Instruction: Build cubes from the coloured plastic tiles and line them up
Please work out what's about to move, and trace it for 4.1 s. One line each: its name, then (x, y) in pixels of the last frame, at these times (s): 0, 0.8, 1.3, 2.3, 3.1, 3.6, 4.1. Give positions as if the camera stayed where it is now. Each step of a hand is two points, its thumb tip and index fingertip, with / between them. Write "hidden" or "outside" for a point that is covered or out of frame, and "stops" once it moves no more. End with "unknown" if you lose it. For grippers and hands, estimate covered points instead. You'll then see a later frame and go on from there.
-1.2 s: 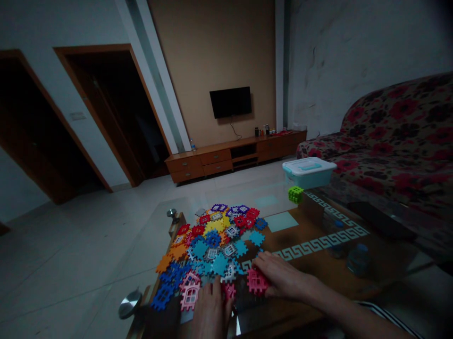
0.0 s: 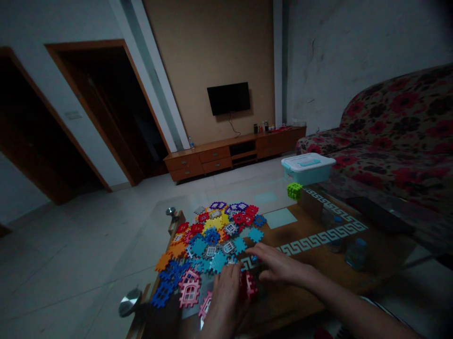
red tile: (240, 219) (240, 219) (238, 223) (248, 274) hidden hidden hidden
left hand: (244, 304)/(243, 267) (209, 306)/(209, 277) (242, 305)/(247, 269) (245, 318)/(244, 267) (250, 300)/(250, 273) (243, 288)/(233, 260) (185, 300)/(186, 285)
right hand: (265, 281)/(244, 256) (251, 227)/(245, 217) (241, 226)/(239, 227) (254, 264)/(249, 264) (260, 282)/(251, 282) (257, 235)/(252, 231) (251, 224)/(247, 225)

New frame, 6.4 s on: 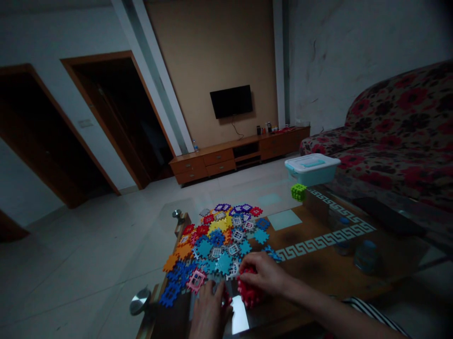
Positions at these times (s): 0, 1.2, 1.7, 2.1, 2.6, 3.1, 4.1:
red tile with pink centre: (256, 212) (258, 211) (248, 276) hidden hidden hidden hidden
red tile: (202, 231) (202, 231) (202, 231) (202, 231) (197, 233) (224, 227) (240, 269)
left hand: (220, 308)/(225, 284) (227, 281)/(228, 258) (195, 285)/(197, 268) (210, 298)/(219, 280) (206, 300)/(215, 284) (212, 301)/(215, 288) (238, 290)/(236, 255)
right hand: (242, 279)/(240, 276) (260, 220)/(254, 208) (261, 299)/(240, 268) (218, 240)/(209, 235) (202, 236)/(197, 236) (223, 227)/(218, 228) (247, 253)/(245, 253)

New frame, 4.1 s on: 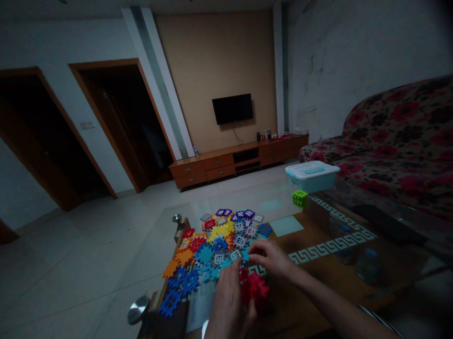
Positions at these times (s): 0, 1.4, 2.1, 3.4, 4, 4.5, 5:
stack of red tiles: (257, 292) (257, 292) (254, 295) (253, 283) stops
red window tile: (210, 224) (201, 223) (252, 279) hidden hidden hidden hidden
red tile: (197, 243) (186, 248) (231, 300) hidden hidden hidden hidden
red tile with pink centre: (188, 233) (188, 233) (188, 233) (190, 232) (187, 231) (208, 287) (208, 302)
left hand: (243, 297)/(240, 260) (183, 251)/(190, 246) (218, 323)/(230, 296) (193, 235)/(193, 233) (190, 227)/(188, 227) (212, 270)/(212, 272) (200, 321)/(207, 289)
right hand: (251, 258)/(249, 258) (200, 224)/(201, 225) (249, 276)/(241, 276) (233, 249)/(228, 243) (238, 249)/(232, 239) (247, 229)/(240, 225) (260, 236)/(254, 234)

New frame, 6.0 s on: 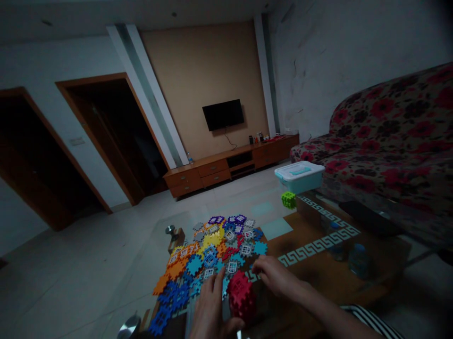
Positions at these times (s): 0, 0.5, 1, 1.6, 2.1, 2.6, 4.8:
stack of red tiles: (241, 294) (241, 296) (241, 295) (241, 296) (241, 295) (241, 293) (296, 253)
left hand: (235, 326)/(228, 275) outside/(247, 323) (249, 337)/(244, 311) (225, 273)/(231, 265) (227, 268)/(243, 274) (231, 273)/(245, 285) unknown

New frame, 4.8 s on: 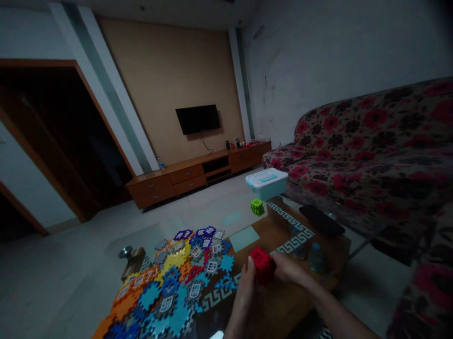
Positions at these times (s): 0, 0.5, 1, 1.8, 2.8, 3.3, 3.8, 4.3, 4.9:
stack of red tiles: (263, 266) (271, 222) (272, 218) stops
stack of turquoise tiles: hidden hidden hidden (168, 333) outside outside outside outside outside
turquoise tile: (226, 263) (226, 263) (226, 263) (226, 263) (226, 263) (227, 264) (228, 260) outside hidden
right hand: (273, 274)/(265, 273) (281, 230)/(274, 227) (283, 222)/(280, 217) (188, 323)/(182, 307) outside (229, 274)/(227, 262) (228, 258)/(225, 253) outside/(174, 336) (179, 314)/(181, 291)

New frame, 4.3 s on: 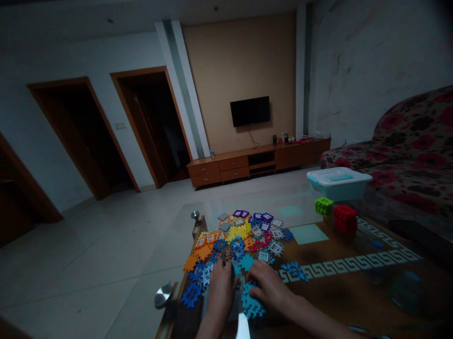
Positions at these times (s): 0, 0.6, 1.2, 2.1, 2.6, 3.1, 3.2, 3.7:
stack of turquoise tiles: (252, 301) (256, 299) (256, 299) (273, 292) (264, 295) (268, 292) (267, 292) (256, 292)
turquoise tile: (247, 262) (246, 261) (258, 261) (265, 275) hidden hidden hidden hidden
left hand: (232, 280)/(233, 266) (226, 287)/(230, 269) (209, 271)/(207, 265) (266, 313)/(273, 292) (257, 325)/(257, 276) (256, 327)/(256, 277) (256, 328)/(255, 275) (247, 326)/(246, 268)
right hand: (254, 292)/(248, 283) (247, 269)/(247, 253) (257, 253)/(254, 252) (275, 285)/(265, 274) (275, 317)/(256, 279) (289, 317)/(268, 278) (284, 314)/(266, 275) (271, 309)/(254, 276)

